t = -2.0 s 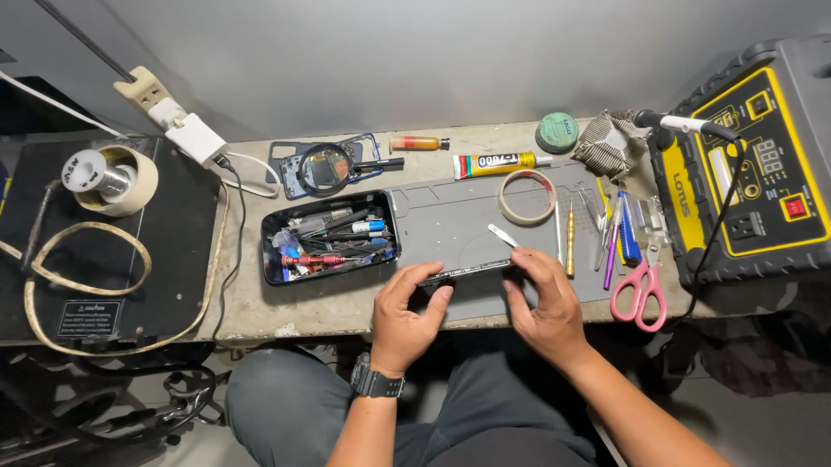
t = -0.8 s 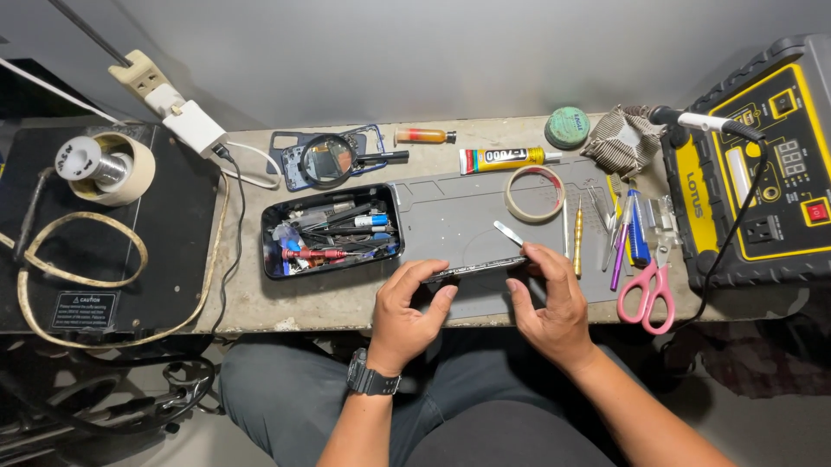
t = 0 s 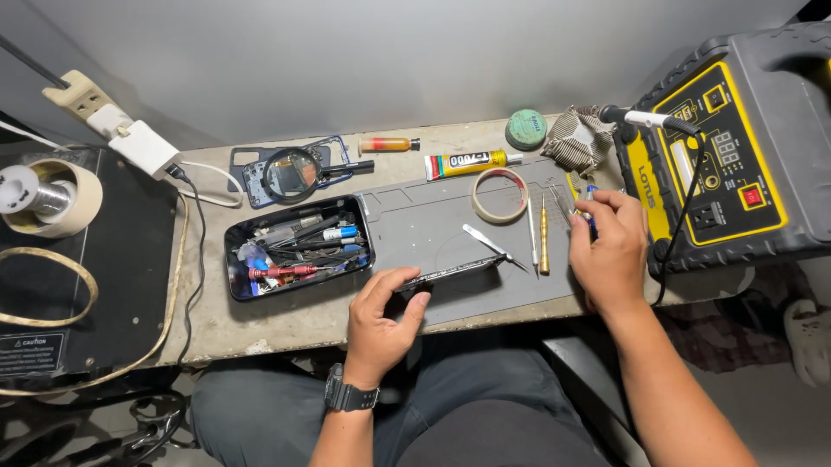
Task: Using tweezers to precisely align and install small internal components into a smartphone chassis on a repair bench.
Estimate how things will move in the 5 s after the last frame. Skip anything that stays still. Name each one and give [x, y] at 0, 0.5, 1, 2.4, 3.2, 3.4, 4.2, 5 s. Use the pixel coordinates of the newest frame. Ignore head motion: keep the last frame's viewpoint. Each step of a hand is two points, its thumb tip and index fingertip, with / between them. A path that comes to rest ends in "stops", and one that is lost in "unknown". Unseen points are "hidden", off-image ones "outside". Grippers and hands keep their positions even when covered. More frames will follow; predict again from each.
black smartphone chassis: [451, 274] [453, 272] [450, 273] [425, 287] stops
left hand: [424, 292]/[417, 271] [421, 294]/[416, 274] [420, 294]/[416, 274] [386, 295]/[393, 289] stops
right hand: [577, 211]/[581, 205] [569, 222]/[587, 220] [567, 218]/[581, 222] [462, 248]/[449, 233] [468, 245]/[459, 235] [468, 244]/[454, 240] [451, 229]/[446, 230] [447, 222]/[448, 229]

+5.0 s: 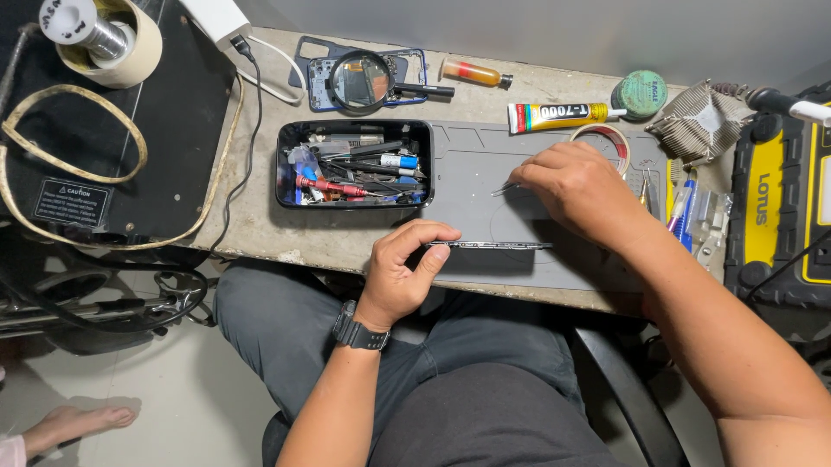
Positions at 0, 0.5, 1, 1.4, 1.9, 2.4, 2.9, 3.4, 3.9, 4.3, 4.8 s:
dark fine-tipped tweezers: [515, 185] [514, 184] [515, 183] [517, 184] [512, 208] [497, 223] [494, 221] [490, 222] stops
right hand: [524, 177]/[522, 184] [526, 175]/[521, 185] [527, 174]/[521, 187] [525, 176]/[521, 186] [522, 207]/[509, 208] [507, 223]/[493, 223] [503, 219]/[489, 217] [501, 218]/[484, 215] [505, 215]/[484, 215] [507, 210]/[483, 216] [510, 207]/[485, 215]

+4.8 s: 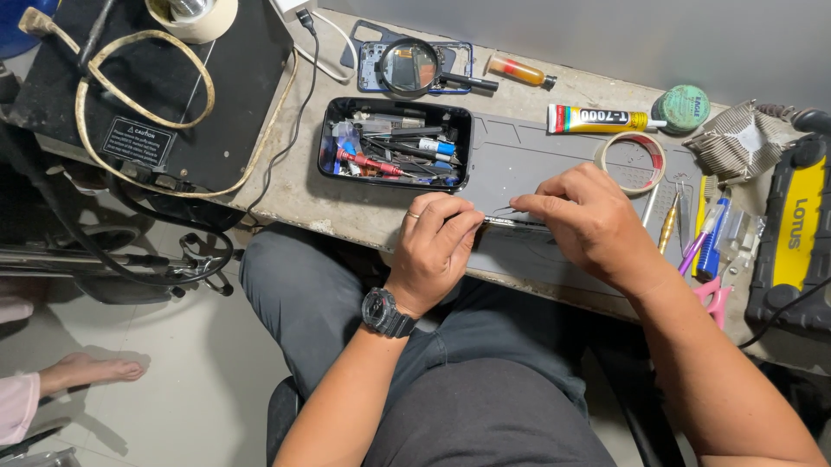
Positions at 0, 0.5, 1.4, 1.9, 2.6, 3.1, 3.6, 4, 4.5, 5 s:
dark fine-tipped tweezers: [518, 209] [515, 208] [516, 208] [516, 208] [516, 207] [515, 207] [519, 205] [560, 197] [561, 205] [557, 207]
right hand: [543, 199]/[519, 204] [543, 200]/[517, 203] [543, 199]/[517, 201] [544, 200]/[517, 201] [542, 200]/[516, 201] [542, 201]/[516, 202] [548, 199]/[520, 200] [576, 195]/[553, 190] [571, 206]/[557, 194] [565, 207]/[550, 195]

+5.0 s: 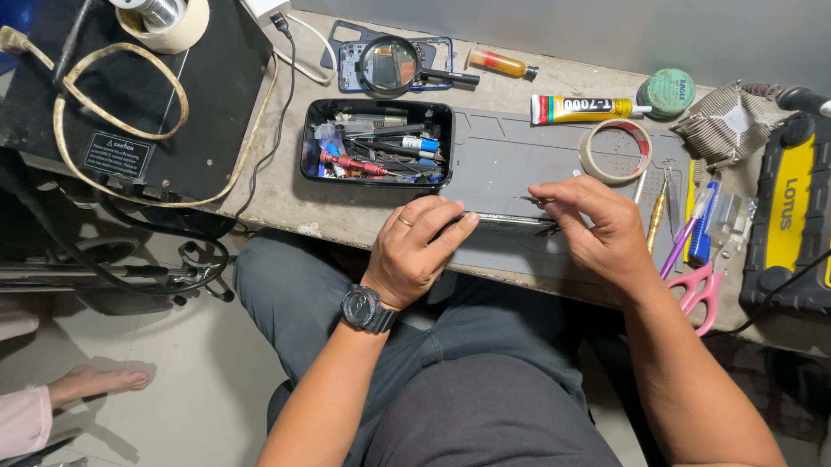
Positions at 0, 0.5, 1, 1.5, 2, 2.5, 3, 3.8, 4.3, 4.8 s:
dark fine-tipped tweezers: [541, 200] [537, 202] [539, 194] [577, 192] [577, 213] [573, 207] stops
left hand: [458, 228]/[475, 216] [459, 232]/[477, 217] [461, 226]/[469, 214] [467, 225]/[471, 217] stops
right hand: [547, 200]/[532, 189] [540, 201]/[527, 191] [542, 197]/[532, 178] [589, 205]/[584, 186] [614, 210]/[605, 201] [675, 213]/[667, 200] [638, 221]/[657, 215] [657, 215]/[665, 212] [689, 213]/[691, 211] [811, 221]/[785, 207]

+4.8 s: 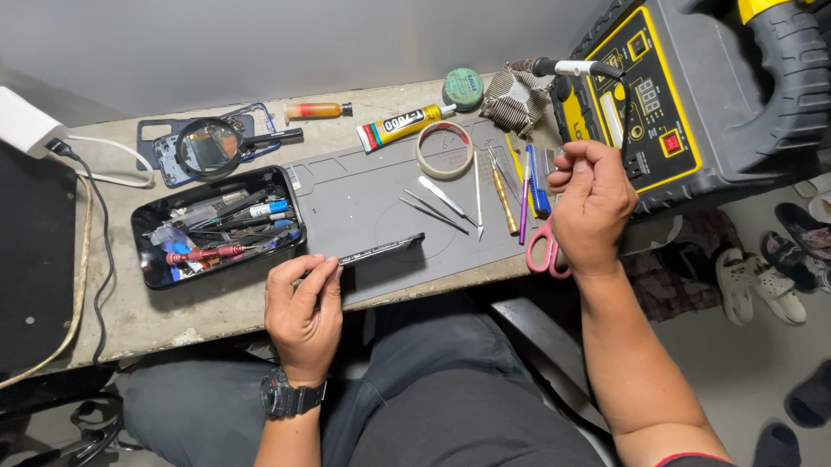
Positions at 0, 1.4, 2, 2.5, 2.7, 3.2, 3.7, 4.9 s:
black smartphone chassis: [371, 253] [371, 254] [368, 256] [367, 254] [360, 257] [340, 263] stops
shiny silver tweezers: [448, 201] [448, 201] [441, 197] [454, 210] [461, 218] [404, 257] [395, 259] [389, 265]
right hand: [589, 156]/[568, 152] [496, 203]/[484, 198] [456, 214]/[453, 199] [449, 194]/[440, 171] [423, 231]/[428, 223] [358, 270]/[370, 261] [352, 264]/[364, 261] [343, 263]/[354, 265]

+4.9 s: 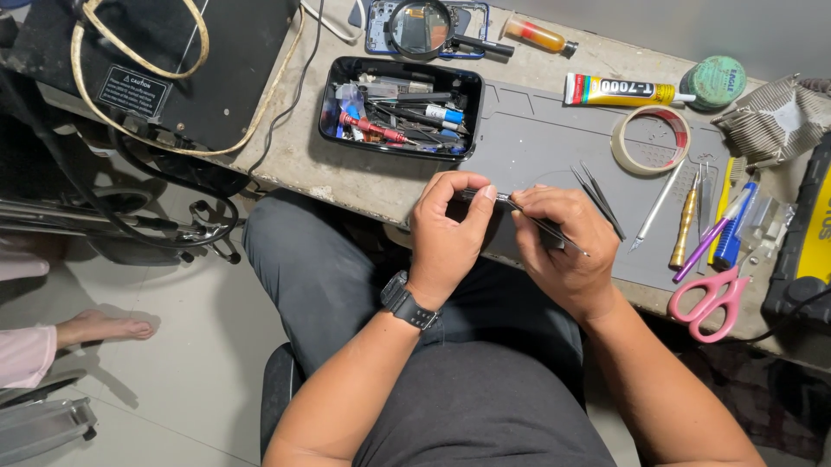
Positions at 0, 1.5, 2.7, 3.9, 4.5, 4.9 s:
shiny silver tweezers: [548, 228] [551, 227] [552, 227] [592, 212] [570, 212] [573, 209]
right hand: [512, 204]/[523, 211] [513, 203]/[524, 210] [515, 204]/[526, 209] [555, 196]/[569, 195] [534, 201]/[551, 201] [533, 200]/[554, 201]

